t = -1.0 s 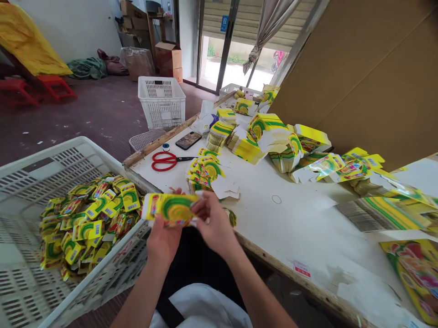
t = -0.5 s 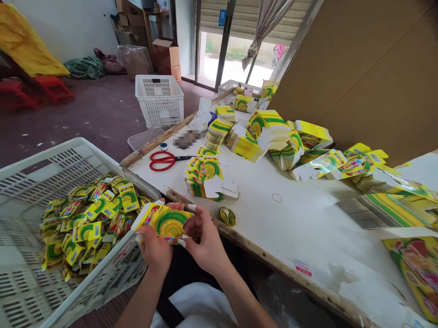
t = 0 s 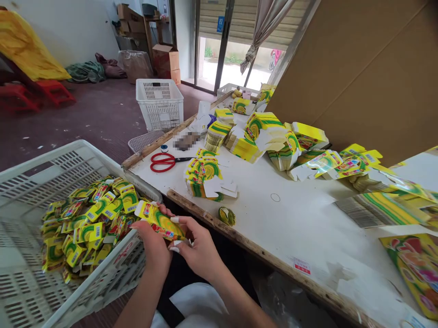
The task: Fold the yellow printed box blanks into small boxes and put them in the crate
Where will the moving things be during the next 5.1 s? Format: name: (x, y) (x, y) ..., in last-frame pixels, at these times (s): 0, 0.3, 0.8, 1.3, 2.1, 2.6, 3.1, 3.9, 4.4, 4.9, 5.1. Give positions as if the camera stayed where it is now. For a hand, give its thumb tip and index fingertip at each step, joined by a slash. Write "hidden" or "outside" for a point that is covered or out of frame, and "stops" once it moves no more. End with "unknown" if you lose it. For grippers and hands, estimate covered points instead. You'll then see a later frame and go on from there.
yellow printed box: (161, 221) (175, 214) (184, 222) (194, 223) (192, 227) (191, 228) (111, 202) (95, 210) stops
yellow printed box: (207, 169) (207, 169) (207, 169) (207, 169) (207, 169) (207, 169) (207, 170) (163, 207) (171, 216) (174, 218) (166, 220)
left hand: (124, 216)/(161, 209) (167, 211)/(173, 212) (151, 215)/(151, 201) (202, 239)/(191, 210) (194, 233)/(188, 211) (189, 237)/(191, 215) (152, 209)/(111, 196) (138, 208)/(158, 188) (144, 222)/(167, 195) (162, 215)/(184, 198) (147, 217)/(173, 204)
right hand: (169, 244)/(171, 220) (185, 225)/(185, 218) (204, 233)/(188, 229) (205, 223)/(216, 192) (200, 229)/(182, 214) (204, 236)/(189, 233) (210, 200)/(205, 183) (195, 233)/(186, 214) (186, 227)/(192, 225) (184, 230)/(193, 222) (178, 241)/(184, 225)

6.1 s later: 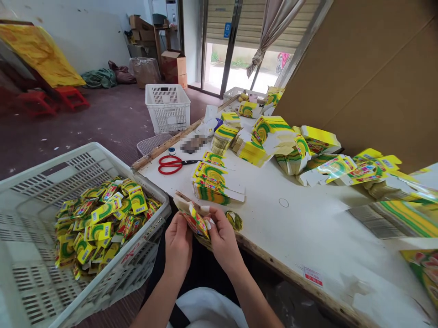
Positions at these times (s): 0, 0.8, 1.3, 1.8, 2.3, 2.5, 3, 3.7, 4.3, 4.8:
yellow printed box: (194, 220) (191, 221) (202, 222) (207, 233) (203, 228) (200, 225) (201, 223) (203, 226) (119, 210) (119, 210)
left hand: (183, 213)/(192, 208) (183, 213)/(182, 209) (205, 238)/(199, 208) (209, 242)/(209, 216) (203, 236)/(201, 211) (199, 235)/(197, 216) (203, 236)/(199, 213) (199, 241)/(201, 216) (163, 210)/(169, 207) (182, 211)/(185, 210)
right hand: (203, 219)/(199, 214) (206, 228)/(194, 229) (210, 231)/(196, 221) (208, 222)/(192, 213) (209, 231)/(197, 208) (207, 233)/(201, 209) (211, 228)/(200, 223) (204, 237)/(202, 215) (223, 184)/(222, 172) (225, 185)/(223, 168)

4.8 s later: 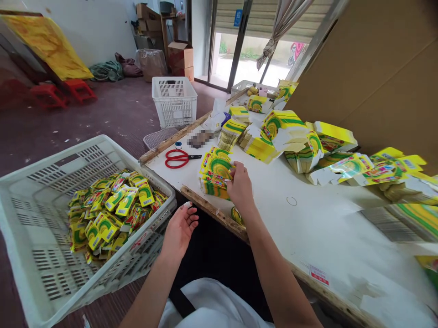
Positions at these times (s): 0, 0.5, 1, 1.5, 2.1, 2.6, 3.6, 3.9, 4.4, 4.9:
yellow printed box: (219, 168) (175, 215) (195, 207) (199, 231) (212, 232) (210, 225) (131, 195) hidden hidden hidden
yellow printed box: hidden (218, 174) (218, 174) (218, 174) (218, 174) (218, 174) (218, 174) (218, 175) (217, 178) (190, 212)
left hand: (189, 205)/(191, 204) (159, 198)/(174, 202) (181, 202)/(180, 198) (209, 256)/(206, 221) (221, 244)/(215, 213) (209, 234)/(205, 207) (169, 201)/(121, 195) (188, 210)/(169, 196) (205, 215)/(200, 206) (188, 207)/(201, 198)
right hand: (232, 181)/(230, 163) (178, 243)/(184, 213) (214, 217)/(202, 210) (215, 231)/(194, 232) (216, 216)/(204, 203) (219, 222)/(208, 205) (224, 194)/(229, 176) (231, 190)/(227, 176) (231, 191)/(226, 175) (209, 228)/(206, 203)

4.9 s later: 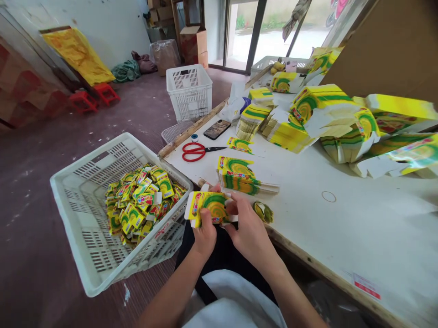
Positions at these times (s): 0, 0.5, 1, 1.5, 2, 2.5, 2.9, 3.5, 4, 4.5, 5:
yellow printed box: (208, 206) (206, 209) (209, 209) (229, 205) (231, 214) (231, 220) (227, 216) (228, 213) hidden hidden hidden
yellow printed box: (236, 168) (236, 168) (236, 168) (236, 168) (236, 168) (236, 168) (236, 168) (236, 168) (237, 168) (239, 167) (193, 210)
left hand: (207, 202)/(220, 192) (197, 203)/(217, 193) (203, 201)/(209, 198) (169, 199)/(187, 186) (241, 233)/(223, 196) (237, 236)/(232, 208) (228, 227)/(223, 206) (230, 229)/(227, 205) (182, 196)/(196, 198) (209, 198)/(216, 199) (179, 196)/(195, 198)
right hand: (229, 223)/(224, 197) (223, 223)/(228, 197) (218, 226)/(216, 207) (252, 211)/(234, 210) (240, 213)/(239, 189) (225, 224)/(223, 196) (239, 222)/(233, 197) (233, 224)/(229, 205) (255, 178)/(252, 163) (250, 186)/(258, 164) (204, 240)/(204, 215)

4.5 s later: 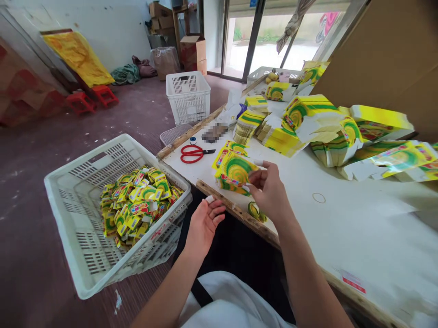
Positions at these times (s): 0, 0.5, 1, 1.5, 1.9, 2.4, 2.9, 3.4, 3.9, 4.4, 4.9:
yellow printed box: (235, 168) (190, 208) (219, 197) (226, 211) (228, 218) (218, 212) (222, 208) (154, 196) stops
yellow printed box: hidden (232, 169) (232, 169) (232, 169) (232, 169) (232, 169) (232, 169) (232, 169) (195, 203) (213, 205) (222, 209)
left hand: (206, 197)/(213, 199) (178, 193)/(193, 197) (185, 194)/(189, 189) (230, 222)/(220, 200) (228, 227)/(228, 212) (213, 222)/(214, 203) (223, 222)/(217, 200) (193, 195)/(194, 197) (179, 197)/(200, 192) (206, 198)/(206, 197) (228, 220)/(220, 197)
right hand: (245, 186)/(252, 166) (200, 237)/(201, 213) (238, 206)/(226, 201) (237, 210)/(255, 181) (229, 215)/(219, 193) (230, 221)/(228, 193) (226, 219)/(224, 200) (247, 180)/(243, 168) (211, 221)/(216, 196) (225, 212)/(219, 207) (235, 212)/(225, 200)

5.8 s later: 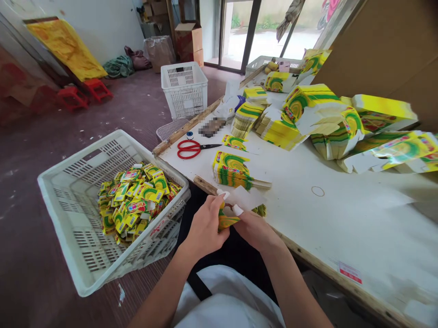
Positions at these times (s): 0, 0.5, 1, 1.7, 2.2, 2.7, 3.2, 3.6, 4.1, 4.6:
yellow printed box: (228, 214) (221, 210) (218, 207) (147, 196) stops
yellow printed box: (231, 163) (231, 163) (231, 163) (231, 163) (228, 169) (202, 206) (211, 201) (228, 219) (229, 215) (224, 218)
left hand: (225, 224)/(228, 197) (223, 220)/(217, 189) (218, 219)/(216, 199) (161, 191)/(177, 191) (202, 200)/(206, 191) (199, 199)/(198, 192) (217, 214)/(198, 181) (237, 231)/(227, 202) (229, 225)/(225, 203) (225, 224)/(226, 201)
right hand: (234, 204)/(218, 193) (230, 212)/(217, 195) (229, 211)/(217, 200) (245, 177)/(250, 160) (236, 185)/(242, 166) (209, 221)/(207, 206) (231, 208)/(217, 215) (232, 206)/(235, 183) (241, 203)/(220, 193) (227, 217)/(216, 198)

